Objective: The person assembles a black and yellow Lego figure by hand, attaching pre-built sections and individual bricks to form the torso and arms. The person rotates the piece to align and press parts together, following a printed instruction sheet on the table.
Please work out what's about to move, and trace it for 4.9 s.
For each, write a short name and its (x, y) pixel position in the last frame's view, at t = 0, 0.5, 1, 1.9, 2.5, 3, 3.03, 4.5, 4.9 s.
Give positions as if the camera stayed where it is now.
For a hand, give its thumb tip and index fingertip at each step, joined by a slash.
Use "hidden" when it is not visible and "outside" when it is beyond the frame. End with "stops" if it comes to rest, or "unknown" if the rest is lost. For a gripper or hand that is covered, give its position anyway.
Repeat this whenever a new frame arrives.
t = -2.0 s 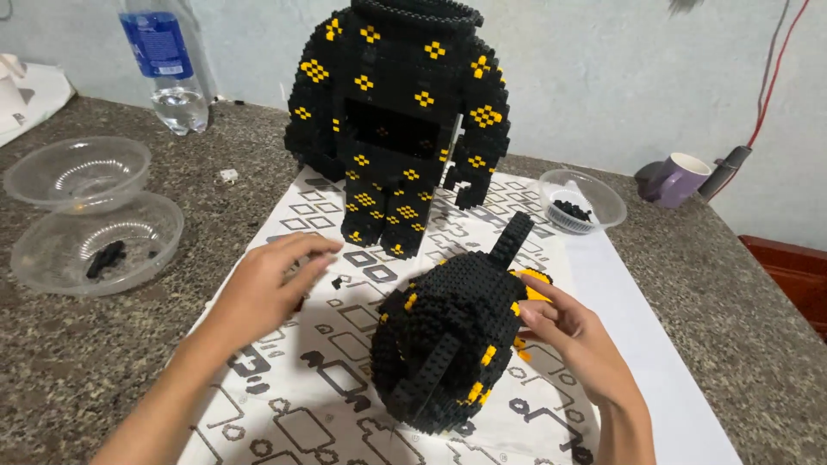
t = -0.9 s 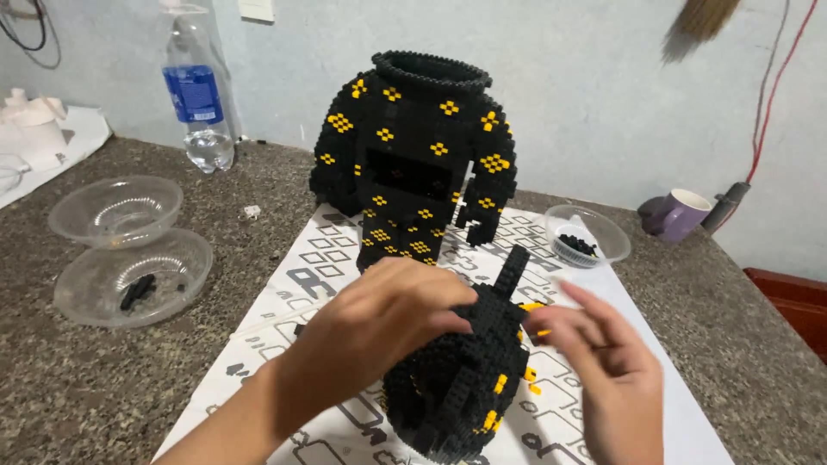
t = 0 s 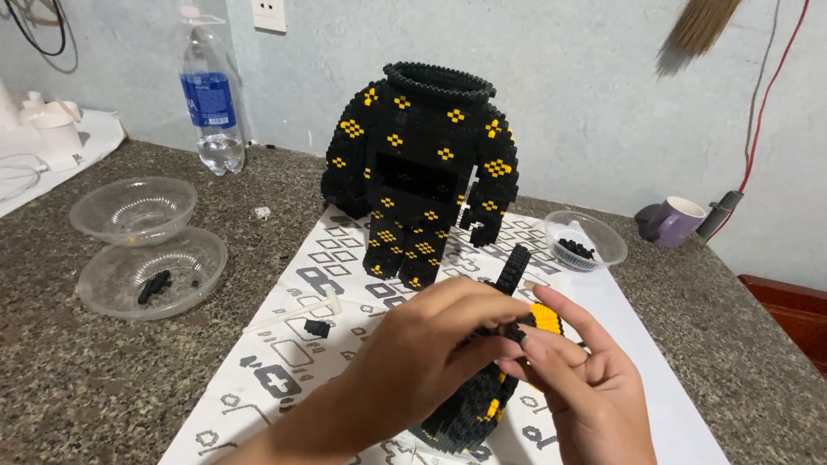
black and yellow Lego bear head: (465, 385) (465, 385) (465, 385) (451, 365) (460, 362) (460, 362) (460, 362) (438, 351) (438, 350)
small black Lego brick: (514, 333) hidden hidden hidden hidden hidden hidden (482, 334) (477, 336)
left hand: (515, 342)/(523, 310) (498, 250)/(503, 242) (459, 239)/(478, 234) (419, 327)/(430, 314) (481, 352)/(483, 351) (475, 347)/(484, 350) (473, 347)/(485, 351) (464, 328)/(478, 325) (466, 331)/(468, 328)
right hand: (531, 345)/(537, 289) (507, 261)/(549, 213) (472, 244)/(483, 188) (482, 348)/(443, 290) (510, 310)/(502, 255) (507, 313)/(500, 261) (507, 313)/(499, 261) (499, 344)/(523, 256) (492, 348)/(520, 264)

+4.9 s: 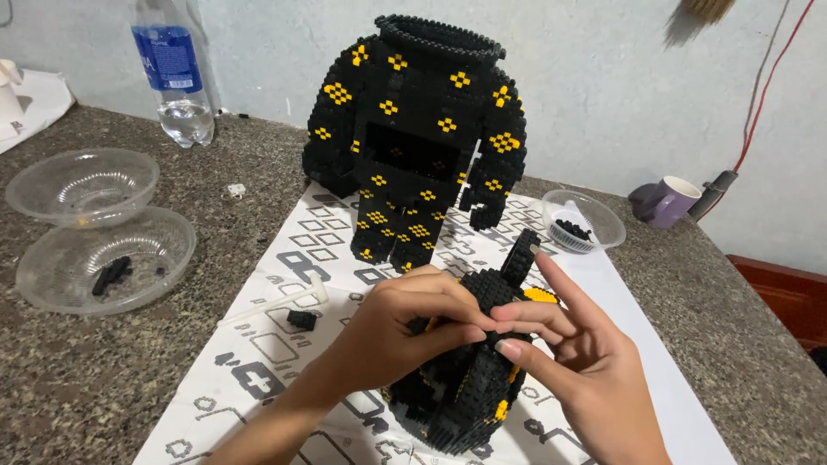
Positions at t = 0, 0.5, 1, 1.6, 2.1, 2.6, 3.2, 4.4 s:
black and yellow Lego bear head: (457, 364) (457, 362) (459, 362) (459, 364) (456, 365) (458, 364) (457, 364) (475, 367)
left hand: (483, 333)/(484, 329) (478, 331)/(481, 332) (481, 339)/(485, 330) (484, 332)/(485, 332) (483, 337)/(486, 334) (484, 336)/(487, 333) (485, 338)/(490, 334) (497, 355)/(497, 336)
right hand: (508, 349)/(538, 252) (511, 349)/(529, 263) (507, 352)/(526, 273) (502, 366)/(549, 308) (505, 368)/(554, 308) (504, 369)/(557, 307) (502, 371)/(555, 308) (478, 413)/(560, 320)

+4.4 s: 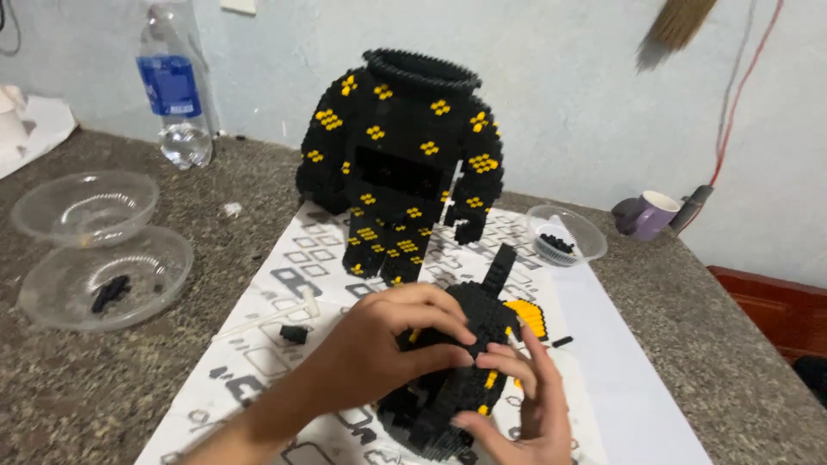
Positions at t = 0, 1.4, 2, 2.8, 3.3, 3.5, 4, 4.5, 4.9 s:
black and yellow Lego bear head: (447, 369) (399, 360) (393, 369) (392, 352) (396, 348) (396, 351) (389, 368) stops
left hand: (468, 359)/(470, 342) (370, 312)/(383, 293) (358, 313)/(381, 298) (365, 302)/(372, 291) (365, 310)/(373, 295) (365, 310)/(370, 299) (356, 312)/(371, 302) stops
right hand: (458, 416)/(532, 327) (442, 366)/(476, 353) (427, 382)/(458, 361) (446, 356)/(480, 368) (433, 366)/(464, 333) (421, 372)/(449, 321) (437, 396)/(445, 378) (437, 377)/(461, 392) (406, 406)/(433, 344)

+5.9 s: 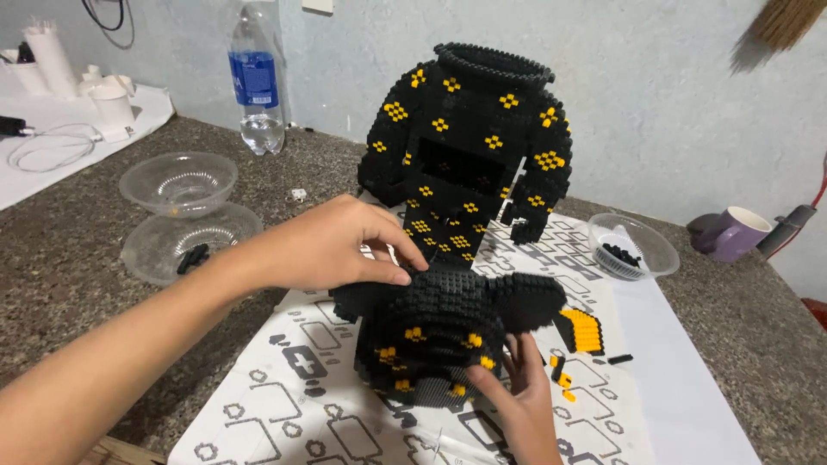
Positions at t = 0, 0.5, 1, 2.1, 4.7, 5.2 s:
black and yellow Lego bear head: (432, 336) (425, 334) (436, 355) (422, 341) (459, 327) (462, 316)
small black Lego brick: hidden hidden hidden (478, 309) (537, 270) (537, 272)
left hand: (408, 284)/(422, 274) (447, 306)/(434, 303) (481, 333)/(463, 330) (470, 309)/(476, 304) (529, 268)/(537, 268) (529, 268)/(537, 271)
right hand: (472, 362)/(512, 320) (496, 344)/(533, 304) (455, 426)/(498, 310) unknown

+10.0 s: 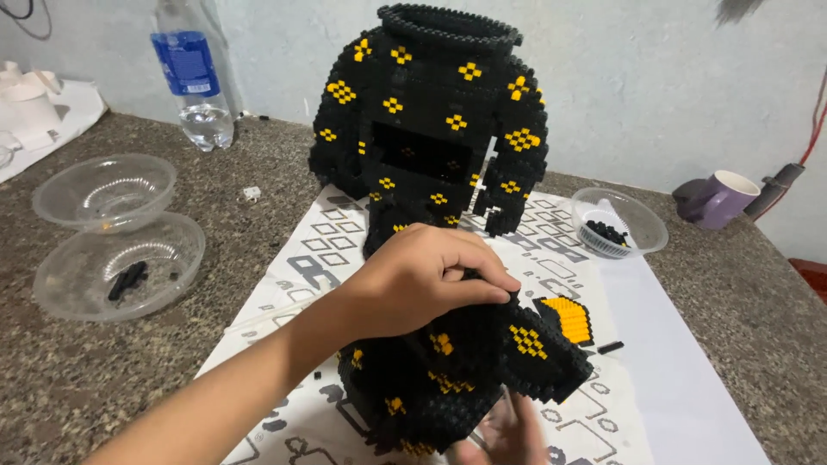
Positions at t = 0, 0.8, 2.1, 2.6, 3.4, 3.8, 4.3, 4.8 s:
black and yellow Lego bear head: (426, 354) (443, 339) (446, 344) stops
small black Lego brick: (513, 297) (529, 259) (532, 262) stops
left hand: (505, 293)/(511, 294) (521, 257)/(526, 265) (527, 252)/(529, 269) (525, 260)/(531, 266) stops
right hand: (461, 442)/(515, 379) (532, 298)/(529, 269) (542, 302)/(546, 260) (541, 304)/(545, 261) stops

